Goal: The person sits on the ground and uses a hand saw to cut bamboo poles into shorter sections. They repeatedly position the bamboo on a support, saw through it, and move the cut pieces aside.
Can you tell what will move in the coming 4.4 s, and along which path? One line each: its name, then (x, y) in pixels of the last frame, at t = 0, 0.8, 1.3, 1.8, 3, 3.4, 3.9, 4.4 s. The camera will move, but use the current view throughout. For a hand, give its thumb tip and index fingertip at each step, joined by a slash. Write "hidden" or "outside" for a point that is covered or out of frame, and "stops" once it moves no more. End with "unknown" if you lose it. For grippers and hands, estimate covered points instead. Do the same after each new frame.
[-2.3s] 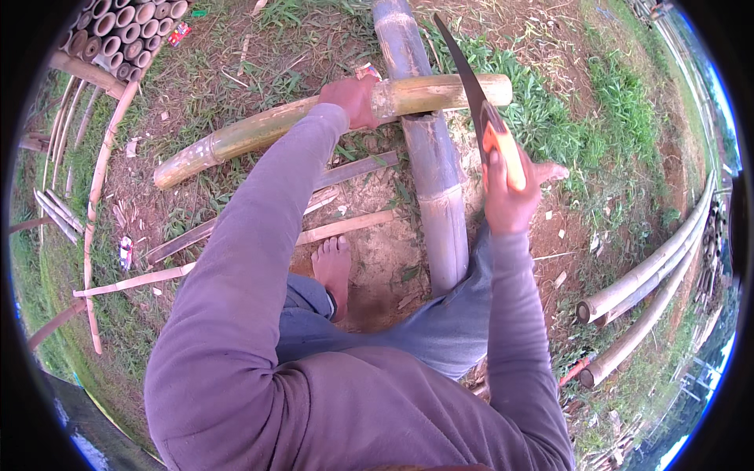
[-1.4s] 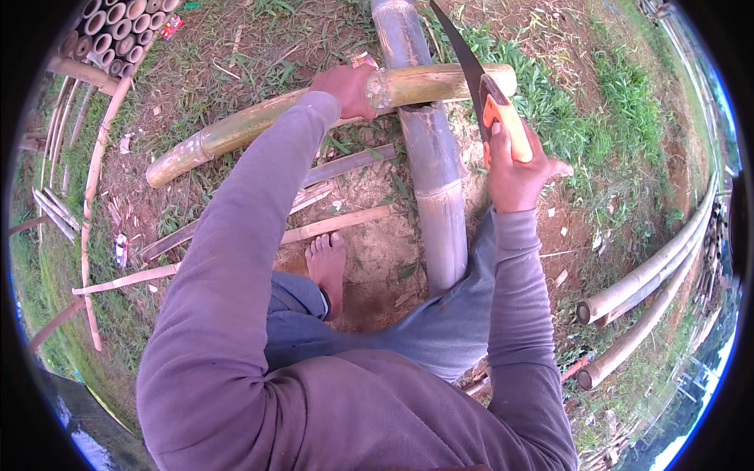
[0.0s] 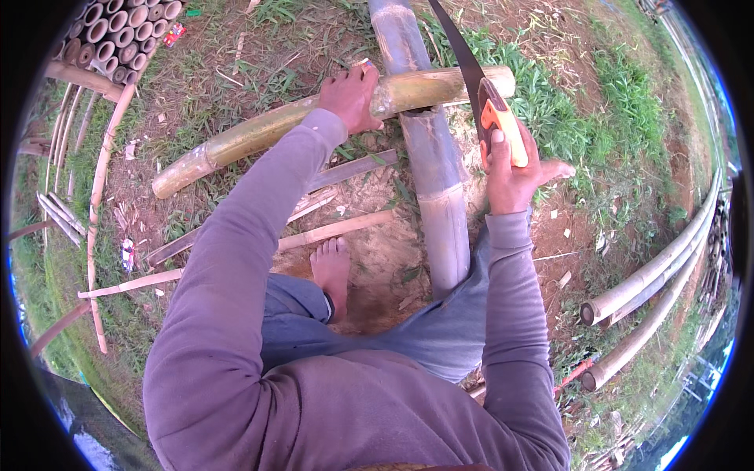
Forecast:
hand saw with orange handle: (476, 82) (484, 121) (492, 142) (493, 144) (471, 73) (472, 67) (483, 117) (487, 127)
left hand: (374, 119)/(372, 73) (391, 120)/(375, 80) (379, 115)/(372, 86) (379, 115)/(372, 84) (378, 118)/(372, 78) (383, 118)/(377, 78) stops
right hand: (493, 132)/(508, 115) (500, 175)/(517, 151) (509, 204)/(526, 180) (511, 204)/(526, 181) (491, 114)/(502, 99) (490, 100)/(499, 90) (505, 174)/(519, 154) (505, 185)/(517, 165)

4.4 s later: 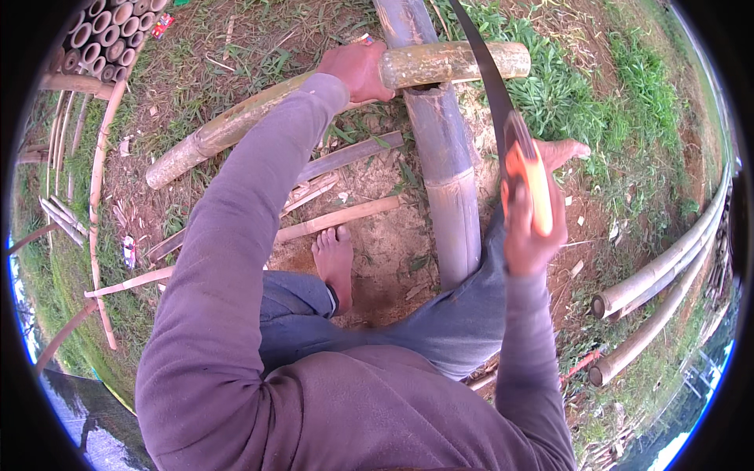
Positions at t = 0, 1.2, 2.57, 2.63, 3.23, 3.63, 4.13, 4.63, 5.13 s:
hand saw with orange handle: (503, 108) (487, 72) (507, 128) (501, 95) (490, 56) (490, 65) (483, 45) (484, 62) (487, 76)
yellow-green bamboo pole: (286, 92) (265, 102) (285, 104) (290, 102) (287, 95) (288, 91) (278, 96) (267, 100) (257, 103)
right hand: (523, 174)/(536, 151) (513, 146)/(530, 125) (532, 212)/(548, 188) (526, 170)/(542, 149) (510, 107)/(523, 87) (500, 123)/(521, 103) (499, 86)/(513, 69) (496, 114)/(514, 93) (500, 147)/(525, 125)

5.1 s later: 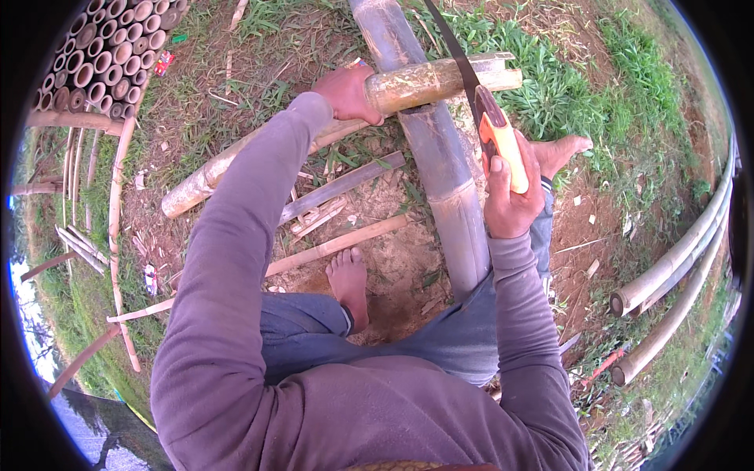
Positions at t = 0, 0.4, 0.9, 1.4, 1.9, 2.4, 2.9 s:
hand saw with orange handle: (474, 87) (471, 71) (484, 111) (496, 128) (481, 100) (471, 82) (497, 162)
yellow-green bamboo pole: (259, 137) (287, 124) (286, 124) (284, 127) (384, 86) (330, 123) (289, 126)
left hand: (374, 121)/(374, 73) (377, 125)/(364, 73) (384, 108)/(364, 76) (380, 106)/(367, 72) (376, 116)/(370, 75) (367, 115)/(362, 72) (383, 117)/(369, 84)
right hand: (494, 157)/(517, 131) (490, 139)/(511, 115) (505, 186)/(527, 158) (518, 202)/(538, 174) (500, 171)/(519, 145) (487, 157)/(511, 130) (507, 241)/(533, 213)

